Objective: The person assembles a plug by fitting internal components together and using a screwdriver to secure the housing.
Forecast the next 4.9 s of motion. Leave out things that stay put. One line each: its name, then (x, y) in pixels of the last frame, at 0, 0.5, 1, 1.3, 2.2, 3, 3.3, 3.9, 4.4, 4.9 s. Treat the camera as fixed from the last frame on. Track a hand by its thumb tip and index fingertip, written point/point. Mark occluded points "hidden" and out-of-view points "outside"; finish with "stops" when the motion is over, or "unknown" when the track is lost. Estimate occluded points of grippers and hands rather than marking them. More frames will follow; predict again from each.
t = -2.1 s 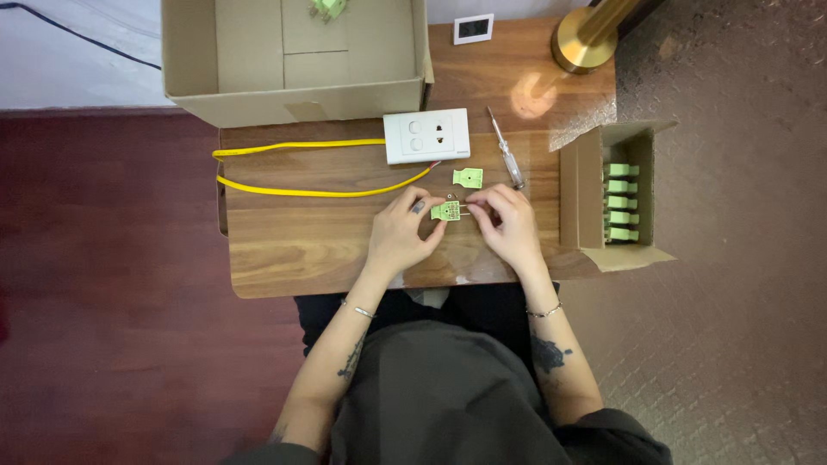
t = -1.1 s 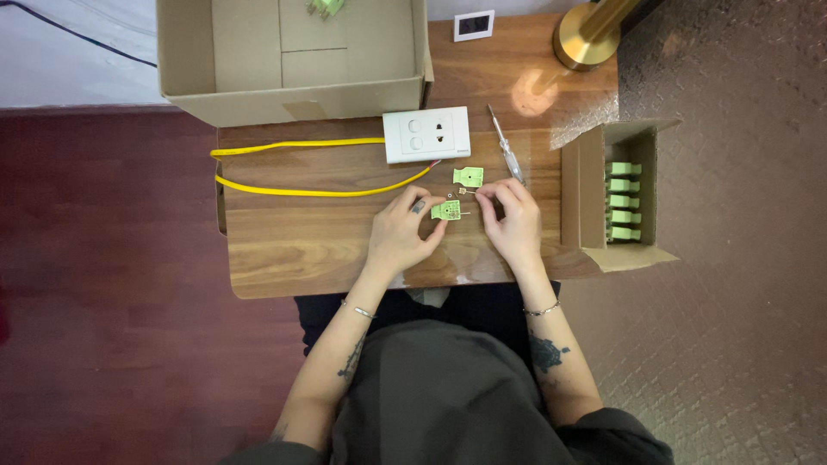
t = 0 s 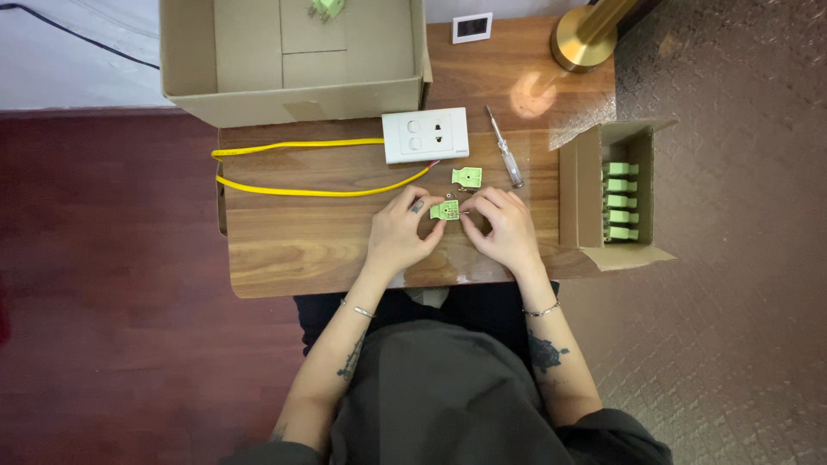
metal plug prong: (463, 212) (466, 200) (467, 197) (465, 194) (465, 194) (465, 194) (465, 194) (465, 194) (468, 195) (462, 212)
left hand: (441, 226)/(442, 204) (440, 226)/(441, 205) (441, 226)/(441, 204) (442, 227)/(443, 201) (421, 206)/(422, 204) (426, 212)/(431, 215) stops
right hand: (464, 217)/(463, 213) (472, 205)/(472, 204) (471, 204)/(470, 200) (456, 219)/(457, 200) (454, 219)/(456, 201) (454, 219)/(456, 202) (454, 219)/(456, 202) (455, 218)/(456, 201) (473, 201)/(474, 197) (466, 212)/(466, 213)

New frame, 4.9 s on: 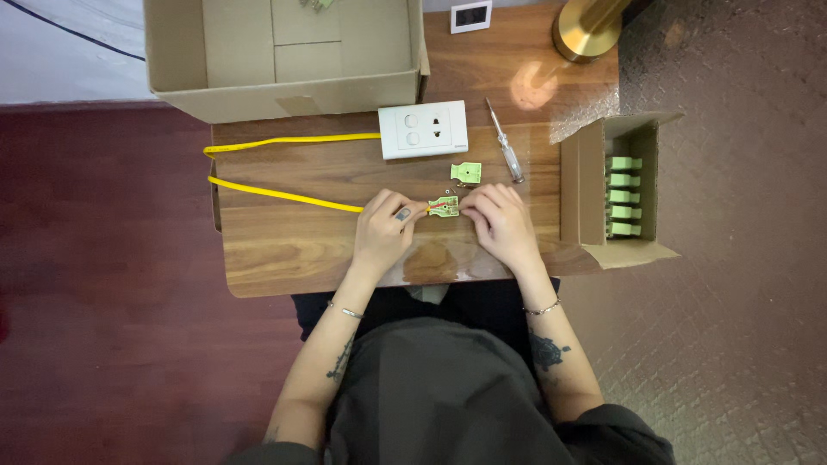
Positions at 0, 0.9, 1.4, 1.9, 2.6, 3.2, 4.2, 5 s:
metal plug prong: (465, 185) (465, 185) (467, 184) (465, 189) (456, 204) stops
right hand: (465, 208)/(465, 210) (464, 207)/(463, 208) (480, 188)/(481, 190) (476, 193)/(477, 194) (463, 203)/(463, 201) (455, 211)/(456, 202) (476, 179)/(467, 167) (466, 189)/(470, 166)

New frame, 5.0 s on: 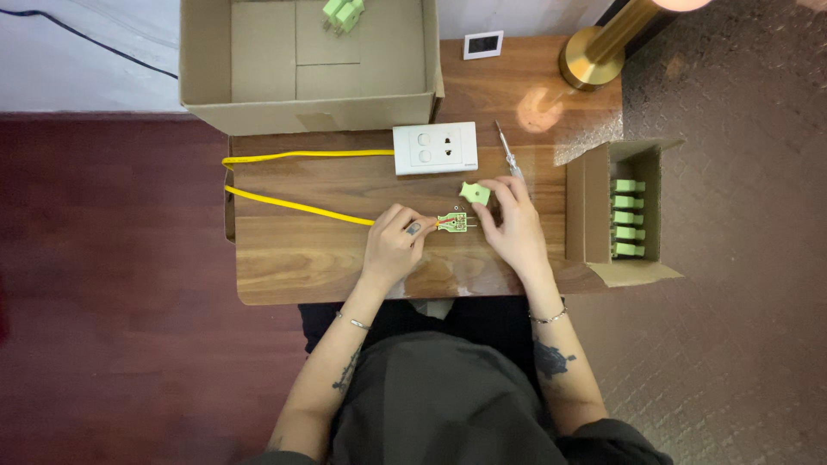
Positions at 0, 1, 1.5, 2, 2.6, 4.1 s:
green plug housing cover: (476, 192) (453, 222) stops
left hand: (433, 222)/(432, 225) (433, 225)/(436, 218) (449, 231)/(450, 217) (452, 228)/(454, 227) (453, 237)/(451, 234) (435, 213)/(435, 209)
right hand: (475, 206)/(480, 184) (456, 235)/(455, 214) (458, 237)/(456, 218) (466, 231)/(465, 221) (460, 234)/(461, 219) (458, 233)/(460, 217)

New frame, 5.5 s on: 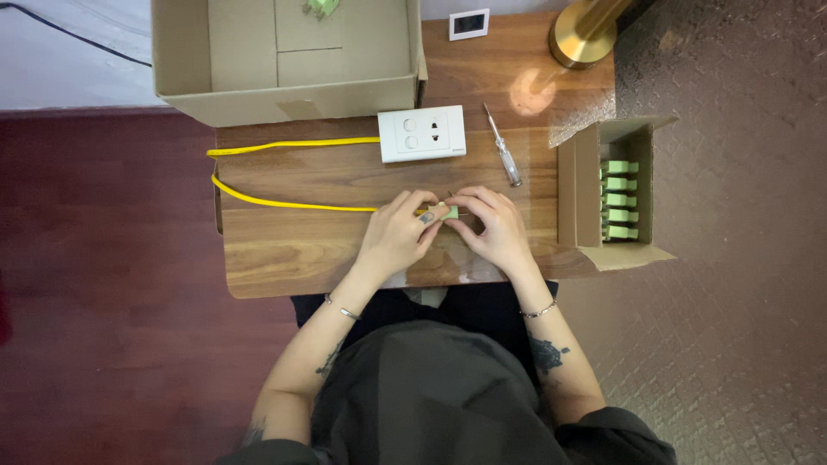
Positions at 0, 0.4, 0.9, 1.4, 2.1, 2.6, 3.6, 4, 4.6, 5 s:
green plug housing base: (447, 212) (444, 214) (448, 212) (437, 183) (439, 187) (442, 185) (434, 176) stops
green plug housing cover: (447, 214) (444, 216) (449, 215) (438, 184) (442, 188) (444, 186) (435, 177) stops
clear-handled screwdriver: (504, 150) (504, 150) (504, 150) (504, 150) (504, 150) (504, 150) (480, 203) (472, 205) stops
small metal screw: (450, 194) (450, 194) (450, 196) (450, 198) (447, 193) (445, 189) (436, 180) stops
left hand: (437, 226)/(443, 214) (429, 224)/(435, 220) (437, 220)/(439, 212) (433, 197)/(432, 185) (443, 203)/(441, 189) (437, 199)/(438, 187) (433, 191)/(432, 180) stops
right hand: (448, 222)/(448, 204) (448, 225)/(446, 206) (452, 216)/(453, 196) (452, 201)/(453, 191) (449, 193)/(453, 194) (471, 177)/(478, 174) (489, 217)/(487, 206) (483, 216)/(475, 209) (472, 215)/(476, 213) (480, 213)/(483, 205)

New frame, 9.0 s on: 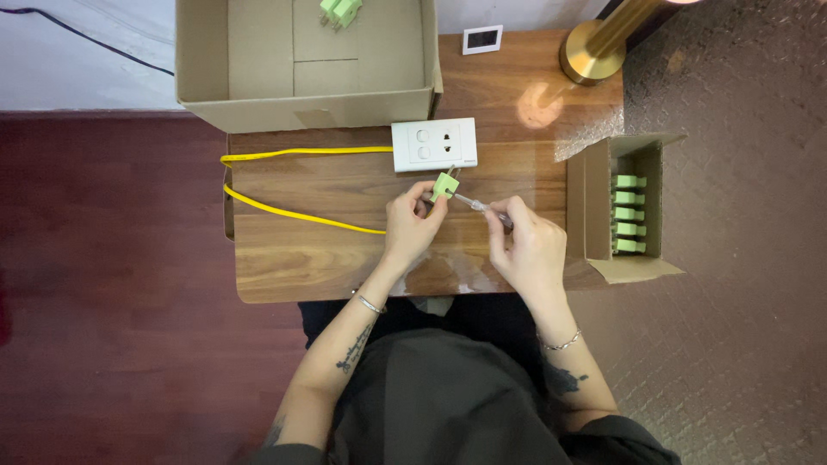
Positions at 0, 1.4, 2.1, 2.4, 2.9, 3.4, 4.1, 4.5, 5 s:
green plug housing base: (445, 186) (444, 187) (445, 186) (445, 185) (447, 186) (450, 187) (465, 130) (451, 134) (452, 133)
green plug housing cover: (446, 187) (446, 189) (447, 188) (447, 186) (447, 187) (451, 188) (465, 133) (451, 136) (452, 136)
yellow power cable: (300, 216) (300, 215) (298, 215) (298, 215) (300, 215) (301, 216) (307, 164) stops
clear-handled screwdriver: (482, 208) (478, 207) (483, 208) (526, 184) (518, 159) stops
left hand: (441, 202)/(442, 189) (442, 201)/(442, 189) (441, 201)/(441, 188) (441, 200)/(441, 187) (443, 199)/(442, 186) (448, 201)/(447, 190) (432, 185)/(433, 180) (432, 157)/(417, 139) (431, 157)/(421, 132)
right hand: (488, 217)/(494, 215) (480, 212)/(492, 212) (490, 215)/(500, 216) (529, 191)/(540, 192) (517, 179)/(530, 177) (475, 196)/(472, 181) (453, 140)/(458, 123) (439, 145)/(449, 130) (438, 143)/(452, 128)

